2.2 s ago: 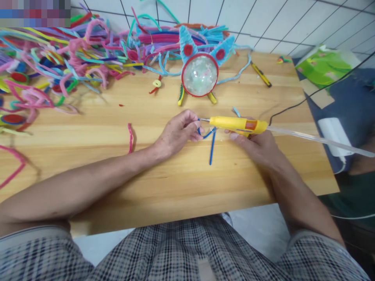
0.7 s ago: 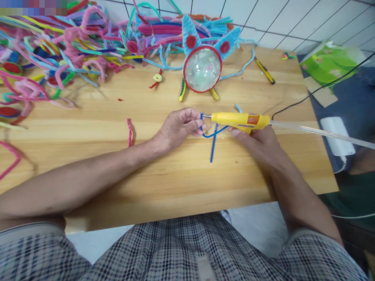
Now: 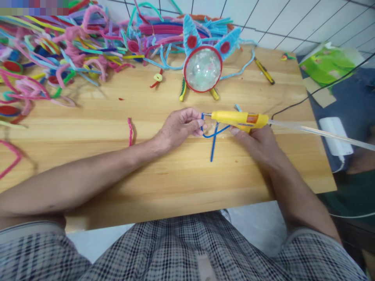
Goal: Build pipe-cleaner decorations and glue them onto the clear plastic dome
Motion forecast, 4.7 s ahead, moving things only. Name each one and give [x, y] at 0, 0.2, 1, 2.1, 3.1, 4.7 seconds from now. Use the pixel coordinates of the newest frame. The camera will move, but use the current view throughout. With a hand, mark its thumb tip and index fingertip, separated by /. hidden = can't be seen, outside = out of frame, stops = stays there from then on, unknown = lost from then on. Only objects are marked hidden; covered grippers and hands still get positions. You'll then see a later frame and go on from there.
yellow hot glue gun: [243, 120] [242, 120] [243, 119] [242, 120] [242, 120] [314, 104]
right hand: [230, 128]/[228, 129] [230, 128]/[228, 129] [231, 128]/[230, 130] [230, 129]/[230, 130] [230, 129]/[230, 131] [300, 113]/[312, 119]

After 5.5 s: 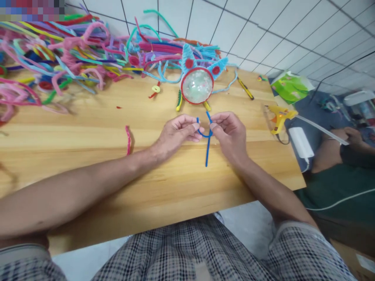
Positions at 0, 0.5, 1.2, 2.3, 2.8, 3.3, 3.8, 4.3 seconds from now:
bent dark blue pipe cleaner: [205, 135] [204, 133] [204, 135] [204, 137] [203, 139] [203, 141] stops
left hand: [204, 125]/[198, 124] [206, 127]/[200, 128] [209, 130]/[201, 130] [210, 134]/[202, 133] [209, 129]/[201, 134] [205, 131]/[199, 136] [203, 133]/[198, 137] [203, 132]/[199, 137]
right hand: [206, 123]/[211, 120] [204, 126]/[205, 127] [211, 131]/[204, 130] [210, 132]/[203, 132] [211, 134]/[202, 132] stops

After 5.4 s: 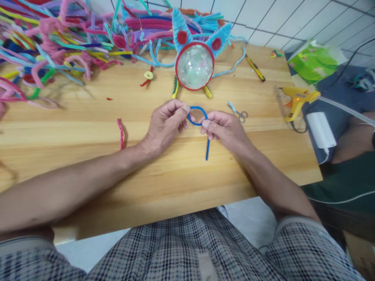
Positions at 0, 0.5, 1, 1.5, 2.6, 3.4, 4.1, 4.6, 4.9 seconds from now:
bent dark blue pipe cleaner: [197, 116] [200, 116] [203, 118] [204, 118] [205, 127] [204, 115] [202, 114] [206, 118] [204, 115]
left hand: [194, 104]/[187, 115] [195, 106]/[189, 116] [200, 108]/[190, 118] [200, 108]/[191, 118] [204, 117]/[194, 126] [201, 106]/[191, 116] [198, 105]/[189, 116] [203, 110]/[193, 119] [201, 106]/[190, 118]
right hand: [198, 123]/[201, 126] [203, 115]/[204, 123] [204, 109]/[209, 124] [207, 105]/[209, 125] [205, 113]/[204, 126] [202, 121]/[198, 122] [204, 119]/[205, 111] [195, 128]/[196, 123] [198, 126]/[199, 121]

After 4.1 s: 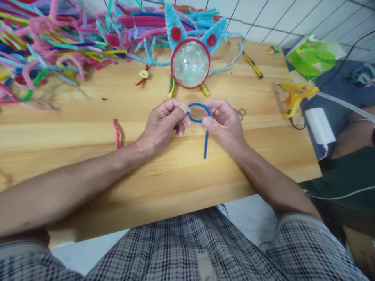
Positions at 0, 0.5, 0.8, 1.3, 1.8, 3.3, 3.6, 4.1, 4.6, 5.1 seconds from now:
right hand: [200, 117]/[202, 110] [192, 127]/[193, 122] [194, 125]/[196, 120] [204, 112]/[203, 121] [211, 100]/[209, 118] [199, 136]/[194, 100] [201, 131]/[192, 101] [203, 127]/[193, 100] stops

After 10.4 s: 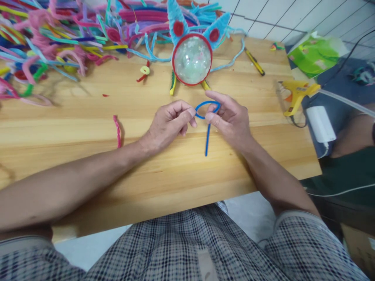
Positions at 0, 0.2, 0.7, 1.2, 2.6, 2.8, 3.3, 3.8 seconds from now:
right hand: [203, 118]/[202, 95] [208, 112]/[206, 95] [215, 97]/[215, 109] [220, 96]/[217, 100] [200, 114]/[200, 119] [200, 115]/[201, 118] [200, 115]/[202, 117] [201, 115]/[203, 104]

